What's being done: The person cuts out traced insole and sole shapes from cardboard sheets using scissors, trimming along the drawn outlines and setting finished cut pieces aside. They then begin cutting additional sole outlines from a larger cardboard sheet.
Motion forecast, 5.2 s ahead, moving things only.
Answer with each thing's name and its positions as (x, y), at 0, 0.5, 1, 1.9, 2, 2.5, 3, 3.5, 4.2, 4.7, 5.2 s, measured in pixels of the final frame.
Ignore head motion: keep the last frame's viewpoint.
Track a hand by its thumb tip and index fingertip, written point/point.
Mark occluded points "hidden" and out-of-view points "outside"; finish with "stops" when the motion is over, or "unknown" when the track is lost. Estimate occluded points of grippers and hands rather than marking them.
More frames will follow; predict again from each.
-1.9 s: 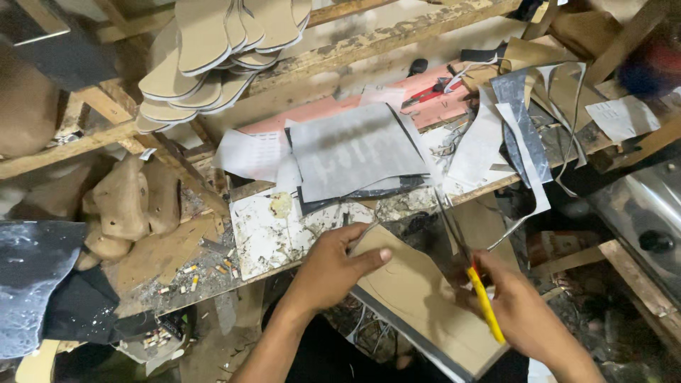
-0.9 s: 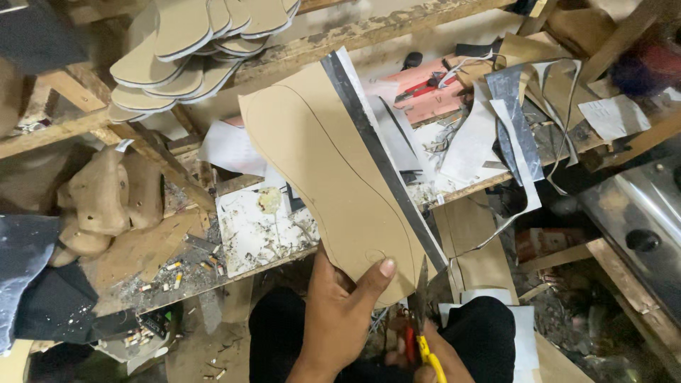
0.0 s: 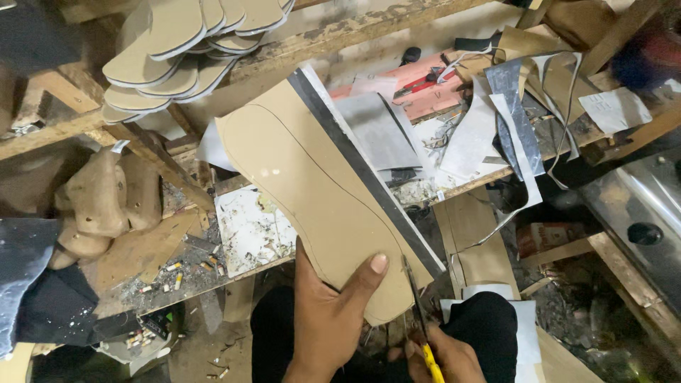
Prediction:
tan cardboard insole piece: (328, 197) (344, 211) (347, 217) (352, 241) (346, 241) (345, 228) (370, 248) (370, 256) (382, 275) (394, 287) (403, 298)
scissors with yellow and red handles: (424, 338) (427, 335) (425, 338) (421, 337) (417, 337) (407, 356) (408, 341) (416, 341) (424, 334) (431, 336) (436, 325)
left hand: (380, 261)/(349, 228) (388, 276)/(358, 236) (384, 276)/(360, 233) (375, 280)/(360, 237) (359, 258)/(356, 235) (344, 238)/(340, 226) (371, 250)/(365, 240) (373, 264)/(375, 254) (381, 259)/(383, 263) (396, 274)/(401, 275) (403, 278)/(407, 278)
right hand: (412, 343)/(407, 329) (407, 344)/(396, 309) (415, 346)/(399, 320) (411, 356)/(406, 344) (410, 358)/(404, 347) (400, 372)/(382, 359) (388, 358)/(382, 317) (400, 357)/(393, 323) (408, 353)/(406, 328) (414, 344)/(401, 311) (420, 332)/(405, 309)

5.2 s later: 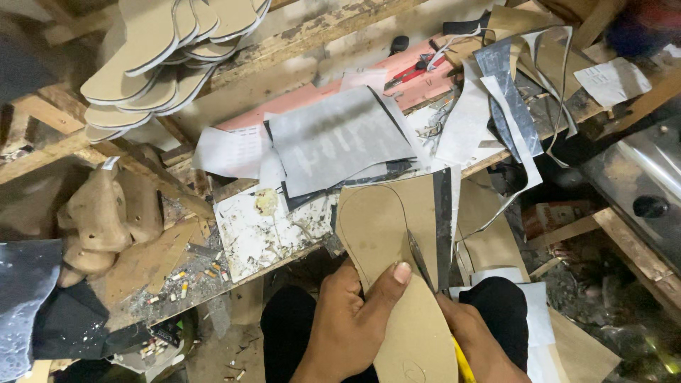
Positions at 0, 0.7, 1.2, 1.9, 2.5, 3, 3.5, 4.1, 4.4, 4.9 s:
tan cardboard insole piece: (402, 289) (394, 295) (412, 310) (361, 285) (318, 242) (350, 250) (389, 296) (406, 314) (403, 314) (389, 322)
scissors with yellow and red handles: (442, 314) (440, 324) (443, 310) (428, 316) (421, 344) (436, 301) (427, 291) (436, 289) (440, 289) (449, 290)
left hand: (400, 270)/(406, 269) (383, 243)/(389, 237) (402, 261)/(408, 254) (355, 202)/(347, 193) (270, 161)/(267, 139) (328, 165)/(330, 162) (389, 212)/(393, 206) (404, 235)/(415, 233) (410, 238)/(421, 236) (413, 243)/(423, 245)
right hand: (425, 322)/(409, 300) (424, 334)/(416, 307) (424, 332)/(422, 333) (426, 351)/(420, 329) (415, 333)/(390, 342) (426, 330)/(413, 313) (407, 315)/(396, 281) (406, 309)/(401, 274) (420, 303)/(410, 277) (424, 300)/(427, 297)

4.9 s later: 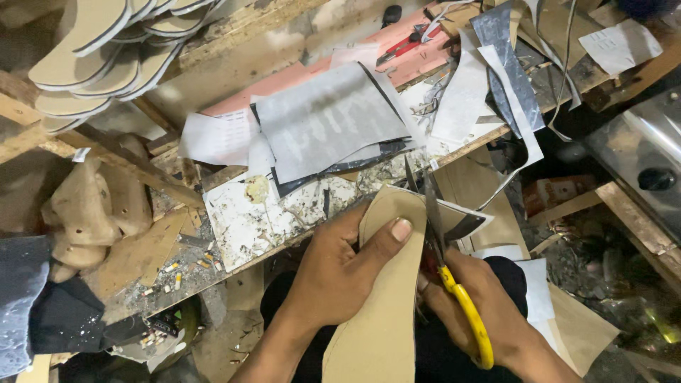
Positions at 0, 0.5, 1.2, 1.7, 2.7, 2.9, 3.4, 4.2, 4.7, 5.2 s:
tan cardboard insole piece: (381, 309) (367, 314) (346, 330) (345, 322) (251, 282) (248, 286) (230, 231) (223, 202) (227, 163) (255, 142)
scissors with yellow and red handles: (445, 272) (459, 281) (488, 296) (490, 288) (437, 278) (439, 278) (446, 283) (457, 287) (466, 294) (473, 299)
left hand: (404, 227)/(415, 228) (407, 242)/(416, 247) (405, 273)/(414, 279) (365, 238)/(395, 223) (400, 224)/(396, 219) (406, 224)/(404, 219) (404, 224)/(408, 220) (415, 238)/(421, 232) (408, 247)/(408, 245) (404, 254)/(399, 249)
right hand: (420, 283)/(423, 280) (437, 301)/(429, 278) (482, 322)/(498, 321) (482, 311)/(495, 310) (404, 290)/(395, 282) (411, 289)/(397, 274) (418, 292)/(407, 284) (431, 300)/(426, 286) (446, 317)/(436, 297) (457, 313)/(457, 293)

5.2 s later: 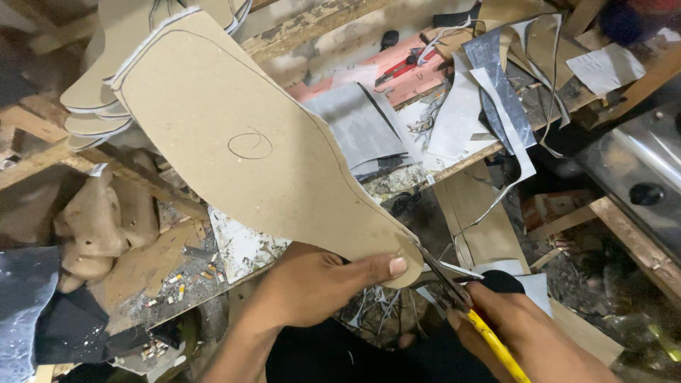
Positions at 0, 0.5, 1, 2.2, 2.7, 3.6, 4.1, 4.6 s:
tan cardboard insole piece: (261, 160) (320, 179) (325, 182) (386, 261) (383, 249) (378, 270) (383, 287) (383, 287)
scissors with yellow and red handles: (468, 311) (456, 306) (453, 308) hidden (430, 259) (426, 280) (426, 284) (427, 288)
left hand: (398, 265)/(394, 260) (390, 254)/(389, 250) (373, 239)/(371, 231) (398, 262)/(392, 247) (393, 240)/(391, 234) (375, 237)/(365, 213) (377, 231)/(371, 209) (376, 228)/(366, 205)
right hand: (453, 325)/(453, 305) (443, 324)/(440, 314) (443, 321)/(446, 322) (410, 312)/(396, 290) (417, 319)/(408, 295) (414, 301)/(413, 291) (412, 304)/(406, 284) (408, 303)/(398, 277)

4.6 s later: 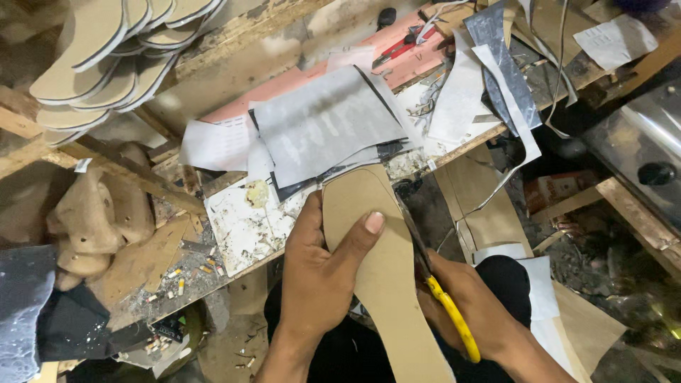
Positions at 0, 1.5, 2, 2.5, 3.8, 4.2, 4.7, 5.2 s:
tan cardboard insole piece: (385, 279) (367, 312) (341, 325) (323, 317) (226, 203) (229, 183) (342, 214) (363, 283)
scissors with yellow and red handles: (430, 277) (447, 278) (467, 285) (472, 280) (431, 273) (435, 276) (453, 269) (459, 273)
left hand: (376, 218)/(365, 194) (396, 265)/(397, 226) (387, 280)/(390, 243) (357, 261)/(376, 224) (358, 220)/(355, 208) (353, 224)/(351, 211) (344, 205)/(350, 182) (372, 242)/(377, 225)
right hand: (411, 293)/(400, 266) (416, 292)/(400, 276) (449, 304)/(459, 288) (464, 298)/(477, 288) (407, 284)/(402, 283) (421, 295)/(430, 288) (424, 292)/(417, 300) (450, 324)/(466, 237)

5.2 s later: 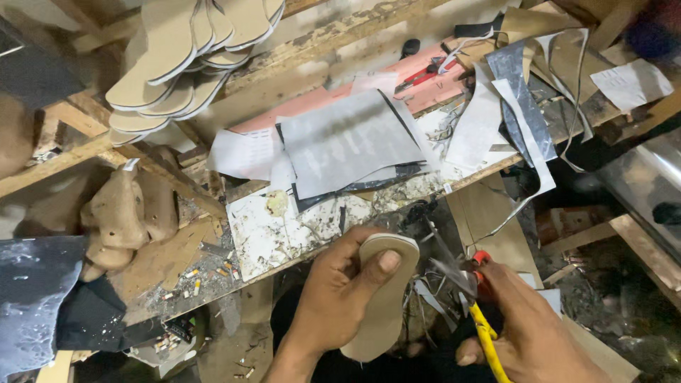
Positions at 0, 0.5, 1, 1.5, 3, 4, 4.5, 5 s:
tan cardboard insole piece: (381, 298) (377, 314) (368, 184) (301, 231) (288, 240) (289, 241) (345, 212) (323, 208)
scissors with yellow and red handles: (471, 298) (452, 300) (470, 278) (446, 313) (442, 328) (428, 317) (472, 294) (472, 296)
left hand: (393, 259)/(397, 243) (402, 283)/(406, 263) (324, 236)/(306, 209) (386, 253)/(376, 239) (381, 293)/(375, 278) (374, 258)/(354, 239) (389, 260)/(383, 243) (368, 256)/(372, 242)
right hand: (460, 349)/(480, 263) (458, 345)/(471, 284) (470, 315)/(482, 270) (422, 358)/(436, 284) (446, 368)/(446, 323) (415, 350)/(429, 292) (413, 335)/(432, 282) (399, 322)/(415, 285)

